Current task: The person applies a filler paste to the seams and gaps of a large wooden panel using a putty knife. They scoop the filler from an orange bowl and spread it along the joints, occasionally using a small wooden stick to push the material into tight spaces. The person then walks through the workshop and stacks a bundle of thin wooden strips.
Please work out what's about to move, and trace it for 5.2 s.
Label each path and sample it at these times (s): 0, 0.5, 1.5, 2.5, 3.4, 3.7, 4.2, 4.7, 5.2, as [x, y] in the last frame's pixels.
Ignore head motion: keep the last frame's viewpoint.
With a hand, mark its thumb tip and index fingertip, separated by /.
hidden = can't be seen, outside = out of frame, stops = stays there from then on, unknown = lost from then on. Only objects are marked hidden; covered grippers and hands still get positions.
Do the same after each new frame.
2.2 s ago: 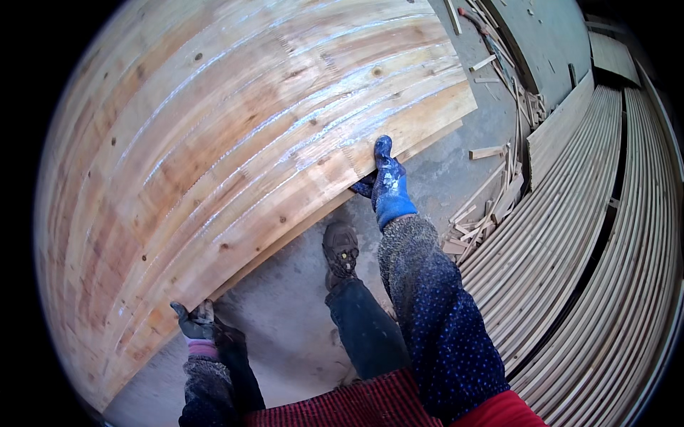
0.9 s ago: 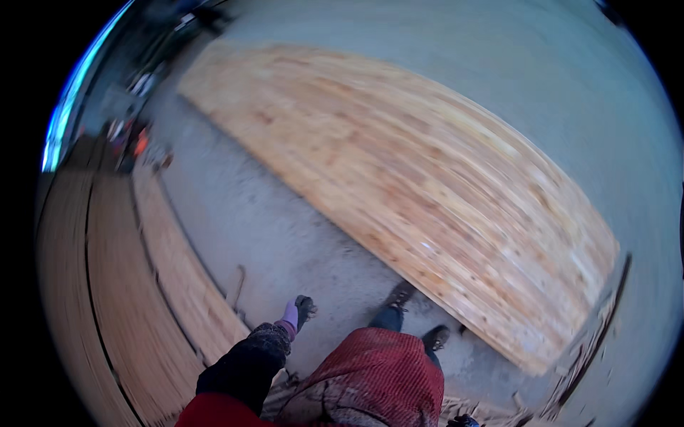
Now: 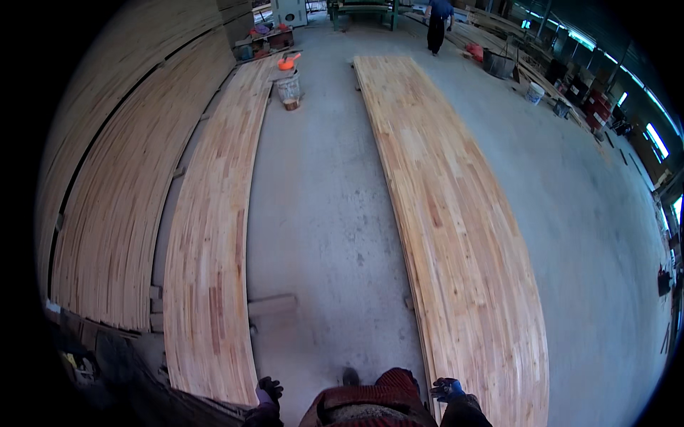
orange handled bowl of filler: [285, 64] [285, 64] [285, 64] [282, 69] [331, 46] [350, 45] [365, 43] [361, 48] [362, 48]
putty knife: [284, 58] [284, 58] [284, 58] [282, 65] [337, 45] [356, 44] [369, 41] stops
left hand: [269, 378]/[270, 378] [258, 274]/[261, 276] [271, 96]/[272, 100] [280, 73]/[284, 76] [322, 49]/[322, 51] [341, 48]/[341, 50] [360, 46]/[361, 49] [351, 47]/[351, 49] [352, 47]/[353, 49]
right hand: [442, 380]/[436, 384] [405, 249]/[406, 248] [354, 80]/[353, 83] [335, 50]/[335, 52] [328, 46]/[330, 50] [347, 44]/[347, 47] [357, 42]/[356, 45] [361, 45]/[365, 48] [363, 45]/[367, 45]

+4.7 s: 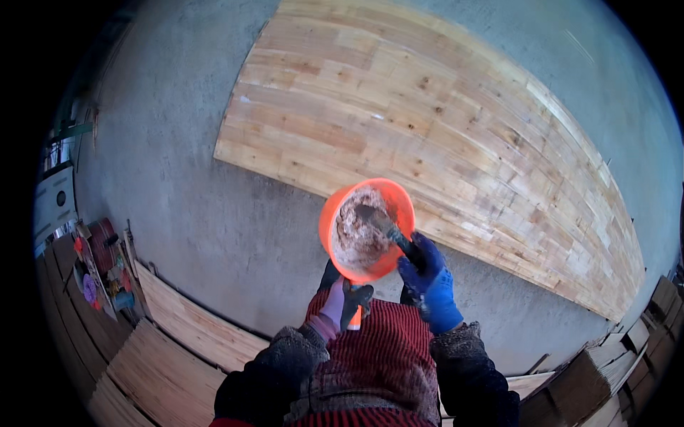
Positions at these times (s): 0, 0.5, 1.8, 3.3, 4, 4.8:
orange handled bowl of filler: [367, 230] [355, 211] [382, 203] [312, 192] [314, 194] [313, 200]
putty knife: [391, 232] [362, 199] [409, 196] [402, 140] [397, 125] [405, 135]
left hand: [371, 290]/[367, 279] [354, 272]/[355, 265] [379, 260]/[377, 253] [322, 242]/[322, 246] [326, 244]/[326, 246] [325, 248]/[326, 250]
right hand: [404, 258]/[416, 233] [393, 239]/[392, 213] [416, 232]/[408, 224] [420, 155]/[419, 149] [409, 140]/[414, 142] [424, 151]/[426, 150]

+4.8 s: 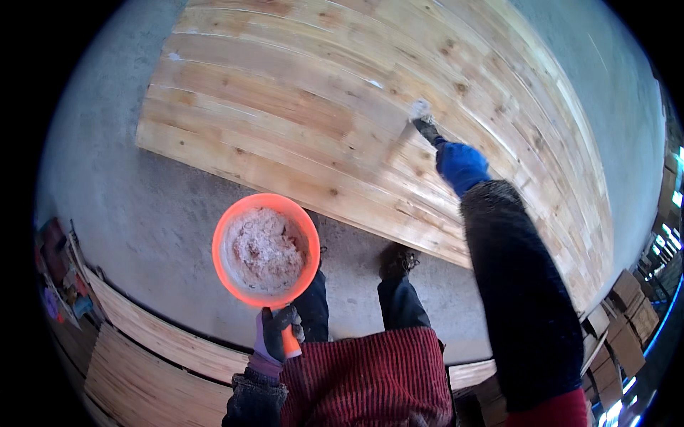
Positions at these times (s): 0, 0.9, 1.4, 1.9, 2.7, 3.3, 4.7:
orange handled bowl of filler: [266, 250] [334, 276] [362, 228] [344, 228] [373, 234] [463, 264] [499, 272]
putty knife: [430, 131] [497, 244] [513, 172] [513, 182] [517, 212] [558, 270] [559, 202]
left hand: [292, 310]/[292, 308] [351, 343]/[346, 336] [371, 296]/[365, 291] [358, 295]/[352, 287] [384, 304]/[377, 298] [446, 332]/[439, 321] [506, 324]/[499, 325]
right hand: [445, 155]/[444, 150] [497, 261]/[497, 252] [509, 189]/[511, 178] [517, 193]/[513, 182] [520, 230]/[517, 221] [553, 288]/[549, 272] [558, 225]/[561, 209]

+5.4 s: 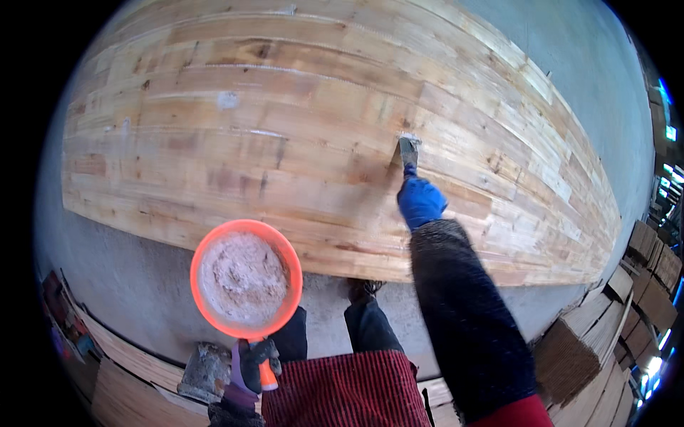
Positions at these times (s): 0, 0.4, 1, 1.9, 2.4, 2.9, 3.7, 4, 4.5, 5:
orange handled bowl of filler: [246, 279] [250, 279] [258, 281] [287, 299] [274, 303] [300, 318] [481, 384] [543, 367] [587, 319] [593, 321]
putty knife: [409, 156] [425, 171] [421, 167] [391, 210] [393, 228] [452, 304] [521, 358] [555, 352] [573, 342] [589, 332]
left hand: [267, 343]/[267, 341] [272, 343]/[272, 342] [280, 343]/[280, 345] [304, 362]/[300, 354] [293, 365]/[292, 363] [306, 384]/[302, 370] [459, 424]/[450, 414] [523, 400]/[516, 394] [575, 347]/[571, 345] [585, 340]/[581, 338]
right hand: [411, 184]/[413, 176] [434, 183]/[433, 182] [429, 170]/[432, 179] [391, 241]/[394, 218] [400, 251]/[397, 233] [449, 326]/[453, 307] [512, 374]/[516, 361] [548, 367]/[549, 356] [569, 352]/[570, 344] [587, 340]/[585, 334]

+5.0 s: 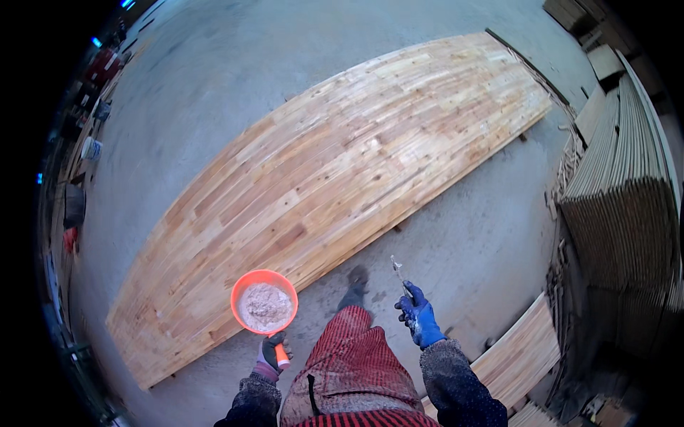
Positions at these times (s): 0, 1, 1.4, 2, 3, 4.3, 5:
orange handled bowl of filler: [264, 302] [471, 128] [468, 112] [450, 161] [442, 180] [494, 125] [514, 121]
putty knife: [401, 276] [507, 121] [494, 99] [451, 103] [424, 113] [529, 116] [556, 104]
left hand: [280, 334]/[283, 333] [496, 163]/[484, 165] [496, 136]/[489, 139] [482, 170]/[480, 174] [474, 183]/[475, 187] [522, 143]/[516, 147] [537, 143]/[532, 145]
right hand: [403, 298]/[405, 284] [524, 129]/[509, 130] [507, 98]/[494, 105] [459, 102]/[453, 105] [430, 112]/[429, 115] [537, 124]/[533, 121] [562, 113]/[557, 111]

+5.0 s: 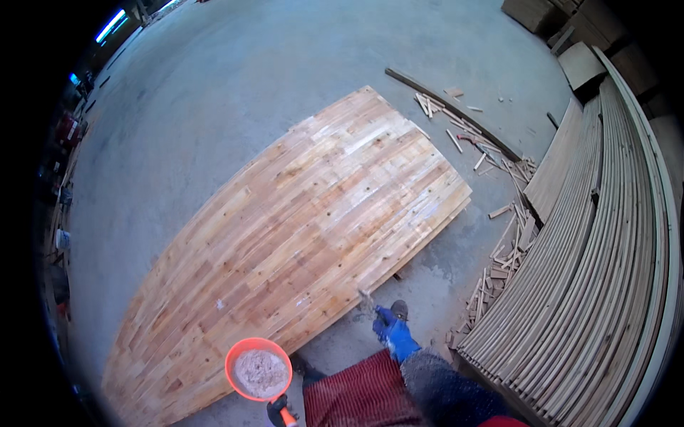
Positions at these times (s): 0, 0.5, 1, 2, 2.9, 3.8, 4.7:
orange handled bowl of filler: [259, 369] [322, 270] [431, 138] [427, 132] [425, 147] [423, 143] [425, 139]
putty knife: [370, 301] [447, 215] [496, 167] [450, 137] [473, 166] [451, 191] [459, 180]
left hand: [278, 402]/[277, 398] [344, 318]/[343, 317] [451, 168]/[444, 173] [433, 146]/[428, 149] [432, 162]/[427, 165] [433, 155]/[428, 161] [435, 152]/[431, 158]
right hand: [369, 327]/[370, 314] [455, 233]/[451, 226] [505, 173]/[496, 175] [463, 142]/[453, 147] [479, 169]/[472, 173] [456, 206]/[456, 199] [464, 189]/[461, 186]

